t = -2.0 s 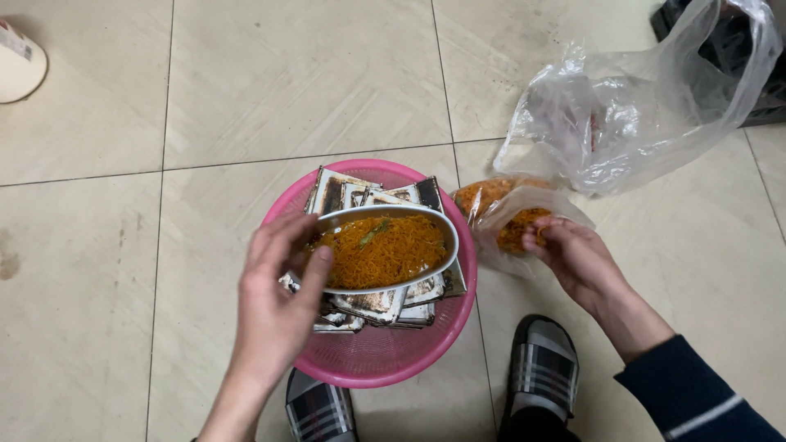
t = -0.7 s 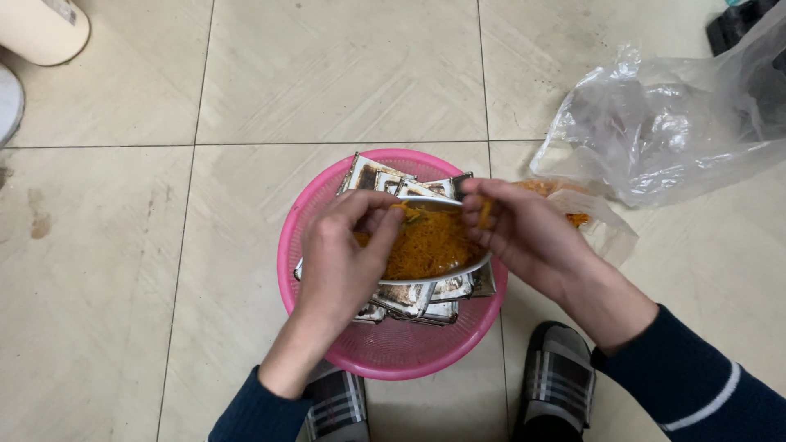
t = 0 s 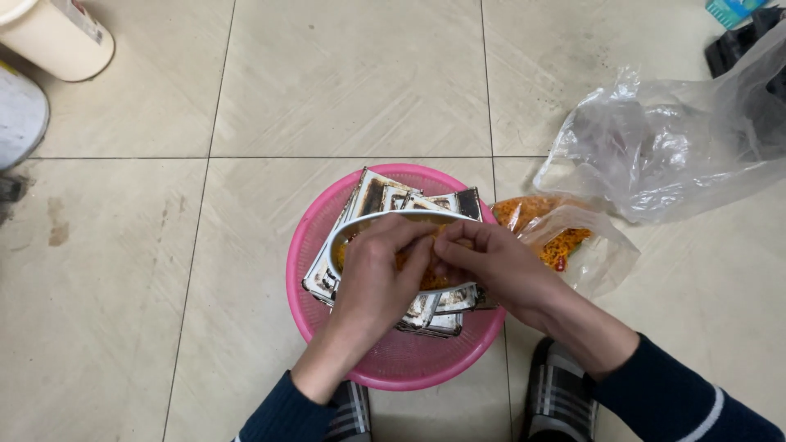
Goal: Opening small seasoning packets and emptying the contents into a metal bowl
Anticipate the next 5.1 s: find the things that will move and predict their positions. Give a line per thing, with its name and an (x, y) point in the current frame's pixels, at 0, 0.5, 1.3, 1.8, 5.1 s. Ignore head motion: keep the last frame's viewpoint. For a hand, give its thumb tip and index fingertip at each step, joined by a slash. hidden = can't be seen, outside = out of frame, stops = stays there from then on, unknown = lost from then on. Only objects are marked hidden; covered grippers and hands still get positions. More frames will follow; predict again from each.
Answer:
handful of orange shredded food: (452, 243) (457, 247) (462, 244) (493, 230) (547, 230)
left hand: (429, 246)/(440, 231) (417, 243)/(426, 242) (419, 248)/(422, 247) (401, 254)/(403, 247) unknown
right hand: (438, 245)/(433, 248) (453, 233)/(446, 232) (458, 220)/(451, 224) (491, 207)/(484, 214) (548, 196)/(529, 199)

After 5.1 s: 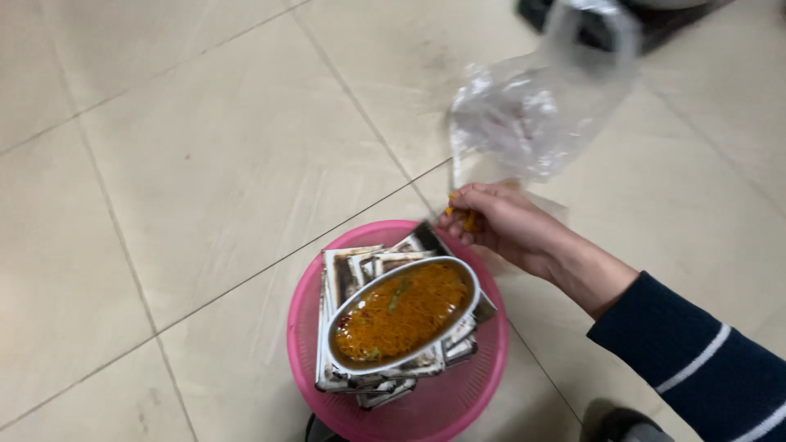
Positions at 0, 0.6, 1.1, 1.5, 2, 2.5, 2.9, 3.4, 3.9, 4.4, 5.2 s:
handful of orange shredded food: (464, 215) (469, 242) (497, 251) (497, 245) (497, 250) (478, 257) (490, 258) (484, 258) (470, 261) (449, 255) (436, 255)
pink plastic basket loaded with trays and an oval metal bowl: (397, 334) (397, 334) (397, 334) (423, 310) (402, 301) stops
right hand: (456, 199)/(449, 205) (464, 243)/(463, 247) (495, 230)/(482, 235) (496, 224)/(486, 228) (494, 225)/(493, 229) (472, 236)/(469, 241) (488, 235)/(483, 238) (486, 235)/(483, 238) (470, 241)/(468, 245) (446, 252)/(445, 255) (436, 252)/(434, 258)

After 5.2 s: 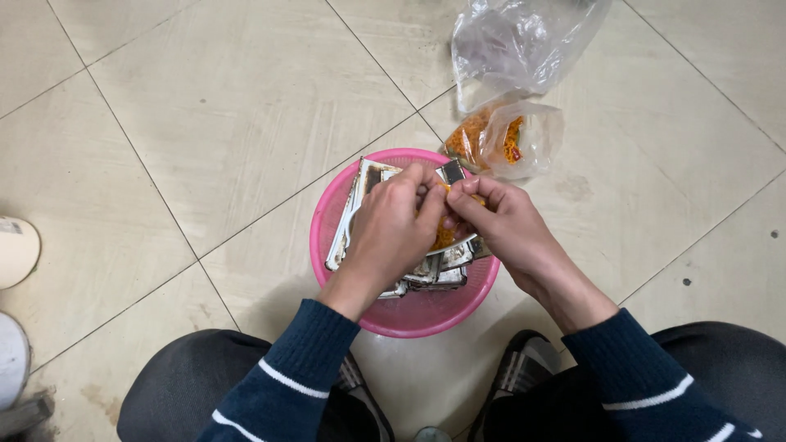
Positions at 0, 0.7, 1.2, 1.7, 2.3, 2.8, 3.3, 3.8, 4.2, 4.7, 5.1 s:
handful of orange shredded food: (451, 196) (447, 197) (448, 196) (459, 191) (449, 194) (447, 195) (449, 196) (447, 195) (445, 198) (448, 201) (480, 196)
left hand: (437, 193)/(444, 195) (439, 204)/(439, 203) (440, 199)/(443, 197) (445, 204)/(447, 201) (442, 197)/(444, 201) (441, 202)/(442, 203) (427, 192)/(426, 197) (440, 204)/(440, 205) (435, 214)/(432, 217) (438, 217)/(436, 220) (423, 196)/(423, 197)
right hand: (449, 193)/(445, 198) (450, 201)/(443, 204) (456, 200)/(447, 208) (463, 181)/(454, 193) (453, 188)/(448, 200) (452, 191)/(446, 205) (456, 193)/(449, 207) (453, 193)/(447, 207) (443, 200)/(443, 196) (453, 201)/(446, 205) (487, 182)/(481, 192)

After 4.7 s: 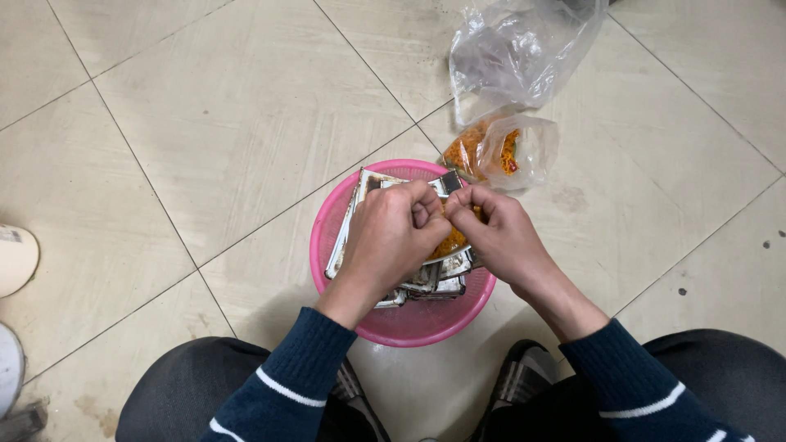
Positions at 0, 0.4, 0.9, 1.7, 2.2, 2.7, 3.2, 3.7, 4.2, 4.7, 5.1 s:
handful of orange shredded food: (447, 207) (478, 204) (481, 210) (445, 196) (447, 201) (446, 198) (470, 185) (477, 199) (464, 211) (457, 214) (441, 205)
left hand: (437, 223)/(434, 227) (422, 203)/(422, 203) (426, 202)/(428, 207) (427, 198)/(430, 200) (437, 209)/(437, 210) (437, 210)/(435, 213) (411, 194)/(416, 199) (421, 209)/(416, 216) (446, 215)/(452, 199) (428, 213)/(441, 205) (431, 208)/(435, 203)
right hand: (451, 207)/(445, 211) (485, 189)/(478, 199) (474, 192)/(476, 182) (443, 205)/(441, 205) (444, 210)/(442, 209) (450, 204)/(446, 204) (483, 183)/(470, 192) (444, 196)/(453, 203) (480, 164)/(443, 180) (463, 184)/(441, 181) (444, 204)/(434, 211)

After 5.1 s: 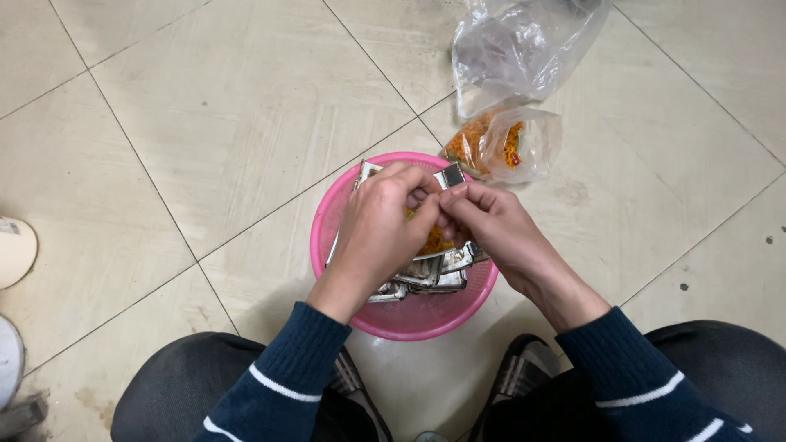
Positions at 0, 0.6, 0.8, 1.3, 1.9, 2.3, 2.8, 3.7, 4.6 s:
handful of orange shredded food: (442, 203) (440, 198) (440, 198) (440, 197) (443, 201) (453, 192) (472, 182) (440, 193) (454, 221)
left hand: (432, 206)/(436, 201) (437, 206)/(436, 205) (435, 208)/(434, 208) (430, 208)/(424, 213) (433, 210)/(427, 217) (429, 199)/(429, 200) (402, 179)/(406, 181) (410, 199)/(416, 205) (410, 201)/(419, 206)
right hand: (444, 202)/(434, 209) (446, 197)/(434, 208) (447, 204)/(437, 211) (445, 201)/(439, 198) (449, 205)/(446, 209) (465, 193)/(455, 205) (479, 183)/(470, 199) (452, 188)/(444, 197) (451, 196)/(433, 184)

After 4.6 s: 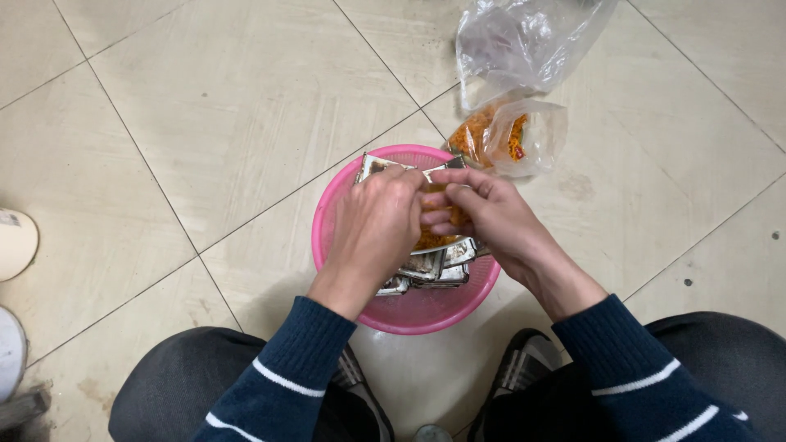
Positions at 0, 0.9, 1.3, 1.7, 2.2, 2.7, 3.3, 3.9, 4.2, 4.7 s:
handful of orange shredded food: (454, 214) (456, 199) (452, 196) (439, 194) (443, 188) (437, 186) (435, 185) (434, 183) (433, 182) (449, 177)
left hand: (410, 193)/(420, 199) (410, 196)/(422, 198) (434, 206)/(433, 205) (419, 195)/(423, 196) (433, 199)/(426, 198) (430, 193)/(432, 189) (427, 194)/(430, 194) (424, 193)/(425, 191) (430, 192)/(429, 195) (414, 177)/(416, 174)
right hand: (452, 188)/(434, 176) (466, 177)/(444, 168) (463, 177)/(439, 166) (463, 179)/(440, 171) (441, 190)/(435, 194) (446, 181)/(435, 189) (444, 184)/(433, 191) (433, 190)/(437, 184) (434, 180)/(432, 193) (457, 171)/(447, 186)

